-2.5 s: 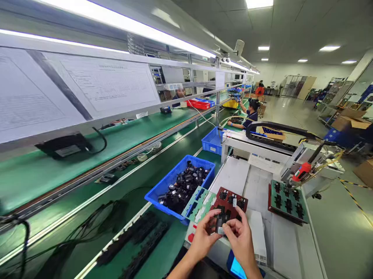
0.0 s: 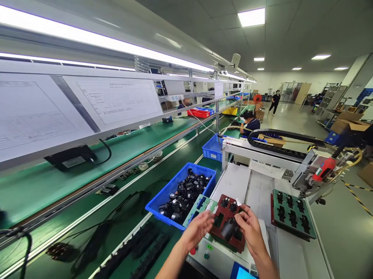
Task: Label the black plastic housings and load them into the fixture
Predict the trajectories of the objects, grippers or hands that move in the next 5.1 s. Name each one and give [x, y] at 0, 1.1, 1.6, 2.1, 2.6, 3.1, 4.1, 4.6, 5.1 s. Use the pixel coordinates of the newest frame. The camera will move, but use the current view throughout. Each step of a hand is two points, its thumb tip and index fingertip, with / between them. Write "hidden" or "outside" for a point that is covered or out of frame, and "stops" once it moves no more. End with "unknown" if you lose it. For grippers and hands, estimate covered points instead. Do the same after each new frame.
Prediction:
black plastic housing: [229, 229] [229, 233] [228, 233] [227, 235] [229, 249] [229, 251] hidden hidden hidden
small label strip: hidden hidden hidden hidden hidden hidden [266, 268] [273, 247] [273, 243]
left hand: [207, 214]/[209, 210] [231, 245]/[228, 225] [231, 244]/[228, 224] [231, 247]/[226, 223] [229, 256]/[228, 228] [231, 257]/[230, 231] [205, 203]/[204, 201] [269, 256]/[271, 248] [269, 243]/[267, 247]
right hand: [238, 213]/[240, 206] [231, 235]/[234, 248] [231, 234]/[234, 246] [235, 239]/[240, 227] [235, 260]/[232, 235] [237, 261]/[232, 238] [267, 272]/[270, 269] [272, 254]/[271, 251] [275, 250]/[273, 250]

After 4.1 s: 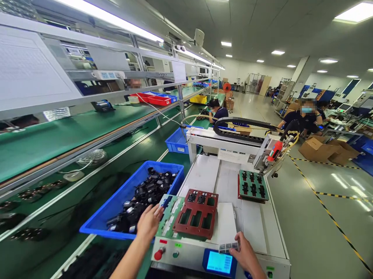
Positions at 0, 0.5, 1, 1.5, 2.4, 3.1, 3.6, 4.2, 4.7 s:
small label strip: [228, 247] [233, 229] [233, 226] [231, 226] [227, 224] [210, 253] [210, 253] hidden hidden
left hand: [166, 204]/[164, 202] [233, 234]/[235, 227] [233, 223]/[232, 227] [230, 221]/[229, 227] [228, 216]/[225, 225] [191, 221]/[193, 218] [190, 234]/[204, 222] [198, 234]/[193, 215] [198, 232]/[193, 214]
right hand: [232, 247]/[235, 243] [235, 232]/[235, 228] [238, 227]/[237, 228] [236, 228]/[237, 218] [232, 228]/[233, 217] [203, 192]/[212, 178] [206, 204]/[214, 187] [200, 221]/[212, 200] [199, 221]/[213, 201]

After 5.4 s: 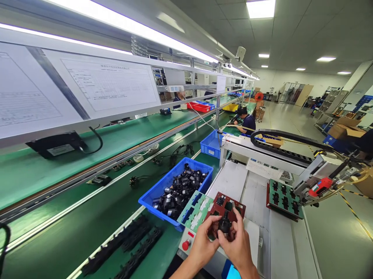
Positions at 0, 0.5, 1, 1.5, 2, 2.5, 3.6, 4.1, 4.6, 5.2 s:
black plastic housing: hidden hidden [216, 211] [216, 223] [217, 225] [216, 226] hidden hidden hidden hidden
bunch of black housings: hidden hidden hidden hidden hidden hidden outside outside [202, 227] [237, 207]
left hand: [223, 237]/[222, 220] [202, 198]/[198, 190] [211, 219]/[215, 214] [218, 237]/[217, 213] [221, 237]/[218, 215] [221, 236]/[217, 216] outside outside [193, 236]/[200, 219] [218, 220]/[231, 199]
right hand: [221, 229]/[233, 208] [220, 203]/[223, 193] [224, 198]/[231, 188] [230, 219]/[227, 221] [220, 228]/[219, 234] [219, 231]/[218, 234] unknown

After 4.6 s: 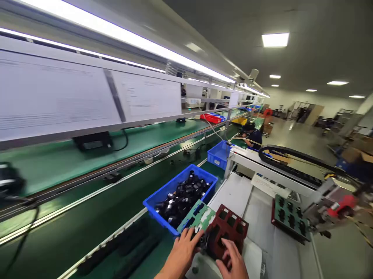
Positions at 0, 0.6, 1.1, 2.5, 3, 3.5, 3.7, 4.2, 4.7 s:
bunch of black housings: [203, 241] [240, 224] [230, 219] stops
bunch of black housings: hidden hidden hidden [136, 259] [135, 269] [218, 249] [230, 246] [227, 245] [226, 243]
left hand: [193, 250]/[201, 232] [220, 235]/[234, 214] [214, 229]/[227, 213] [135, 270]/[133, 255] outside/[143, 261] [212, 258]/[220, 242] [223, 249]/[234, 235] [225, 242]/[237, 228] [213, 240]/[227, 216]
right hand: [220, 259]/[222, 241] [246, 233]/[244, 223] [236, 239]/[235, 221] unknown

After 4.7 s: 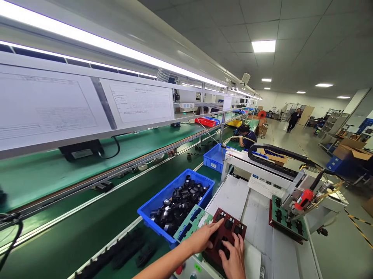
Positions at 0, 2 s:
green slotted cover plate: [194, 226] [223, 236]
left hand: [210, 244]/[223, 219] [210, 222]/[210, 213]
right hand: [225, 251]/[223, 243] [243, 232]/[244, 230]

